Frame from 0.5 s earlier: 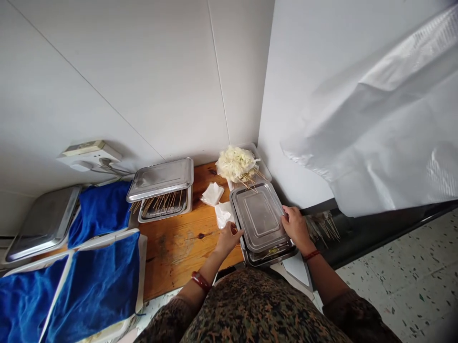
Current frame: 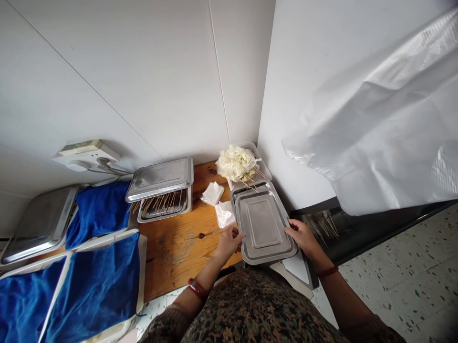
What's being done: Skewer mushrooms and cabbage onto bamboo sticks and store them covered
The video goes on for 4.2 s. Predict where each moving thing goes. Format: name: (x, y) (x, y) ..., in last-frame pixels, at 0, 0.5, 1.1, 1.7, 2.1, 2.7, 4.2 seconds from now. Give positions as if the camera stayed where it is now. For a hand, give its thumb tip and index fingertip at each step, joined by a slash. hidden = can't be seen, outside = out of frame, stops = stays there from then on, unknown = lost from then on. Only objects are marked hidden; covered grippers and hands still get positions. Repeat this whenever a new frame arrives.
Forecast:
small steel tray: (263, 224) (252, 231) (208, 237) (219, 234) (208, 259) stops
large steel tray: (252, 191) (252, 191) (264, 217) (280, 246) (244, 211) (196, 209) hidden
small cabbage scrap: (276, 250) (276, 250) (276, 250) (308, 285) (255, 255) (224, 240) (213, 250)
left hand: (246, 232)/(240, 235) (230, 236)/(230, 242) (193, 253)/(193, 256) (208, 247)/(205, 251) unknown
right hand: (287, 228)/(282, 226) (279, 225)/(273, 223) (290, 221)/(290, 219) (311, 238)/(310, 239) (278, 223)/(277, 224) (224, 243)/(219, 241) unknown

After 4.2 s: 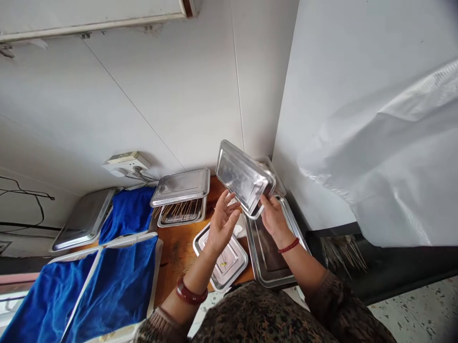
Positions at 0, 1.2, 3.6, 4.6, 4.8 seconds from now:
large steel tray: hidden (211, 190) (258, 169) stops
left hand: (236, 211)/(227, 193) (201, 201)/(199, 199) (242, 175)/(232, 171) (207, 252)/(204, 248) (201, 266)/(198, 263)

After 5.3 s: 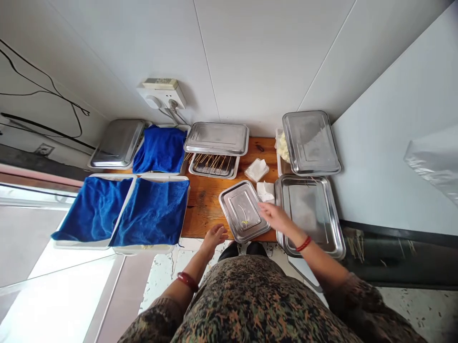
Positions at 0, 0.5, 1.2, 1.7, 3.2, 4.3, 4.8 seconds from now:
small steel tray: (244, 211) (240, 206) (257, 210) (303, 215) (313, 204) (313, 204) hidden
small cabbage scrap: (245, 222) (263, 220) (307, 215) (317, 214) (160, 337) hidden hidden
left hand: (226, 225)/(224, 226) (234, 217)/(229, 221) (245, 219)/(243, 227) (292, 223)/(287, 218) outside/(158, 336) outside outside
right hand: (260, 211)/(255, 205) (237, 217)/(240, 211) (307, 214)/(303, 213) (320, 221)/(315, 216) outside outside outside

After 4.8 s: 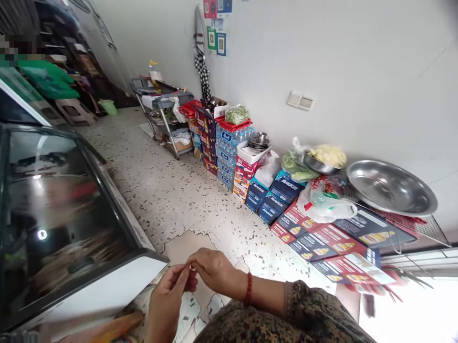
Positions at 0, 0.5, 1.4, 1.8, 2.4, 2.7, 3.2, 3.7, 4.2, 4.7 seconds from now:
left hand: (191, 269)/(189, 268) (234, 237)/(232, 238) (268, 204)/(269, 206) (267, 214)/(262, 214) (272, 217)/(271, 219) (289, 242)/(288, 228) (326, 218)/(322, 214) (346, 177)/(336, 181) (319, 148)/(316, 150) (315, 140)/(321, 136)
right hand: (193, 264)/(185, 267) (235, 232)/(225, 237) (268, 210)/(262, 200) (261, 223)/(256, 202) (277, 220)/(268, 221) (279, 227)/(278, 233) (331, 232)/(324, 230) unknown

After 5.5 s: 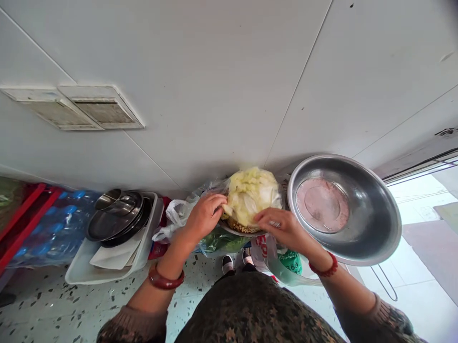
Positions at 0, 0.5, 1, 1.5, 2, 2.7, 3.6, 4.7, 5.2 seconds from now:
clear plastic bag of cabbage leaves: (251, 195) (250, 201) (248, 206) (246, 206) (248, 205) (248, 201) (257, 207) (257, 202) (247, 196)
left hand: (222, 208)/(229, 205) (221, 216)/(230, 214) (220, 224)/(229, 219) (219, 199)/(220, 188) (220, 194)/(225, 188) (254, 169)/(253, 176) (256, 210)/(264, 196) (254, 210)/(264, 196) (229, 187)/(233, 180)
right hand: (261, 221)/(259, 228) (265, 190)/(261, 177) (259, 198)/(252, 197) (260, 198)/(253, 198) (262, 201)/(254, 194) (286, 225)/(278, 218) (294, 212)/(285, 208) (264, 165)/(262, 168) (260, 159)/(257, 161)

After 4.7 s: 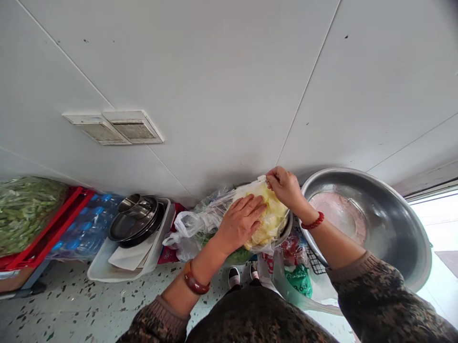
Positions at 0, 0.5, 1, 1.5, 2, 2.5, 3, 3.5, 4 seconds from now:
clear plastic bag of cabbage leaves: (263, 213) (255, 206) (252, 208) (253, 204) (261, 174) (270, 175) (273, 174) (261, 219) outside
left hand: (259, 221)/(269, 207) (235, 198)/(239, 190) (218, 206)/(221, 203) (213, 198)/(214, 201) (204, 175)/(206, 171) (204, 187)/(198, 175) (229, 208)/(220, 192) (232, 253)/(239, 227) outside
right hand: (270, 177)/(268, 180) (266, 170)/(263, 172) (262, 172)/(262, 174) (266, 170)/(263, 170) (279, 136)/(279, 137) (293, 140)/(292, 141) (306, 134)/(307, 133) (288, 160)/(288, 161) outside

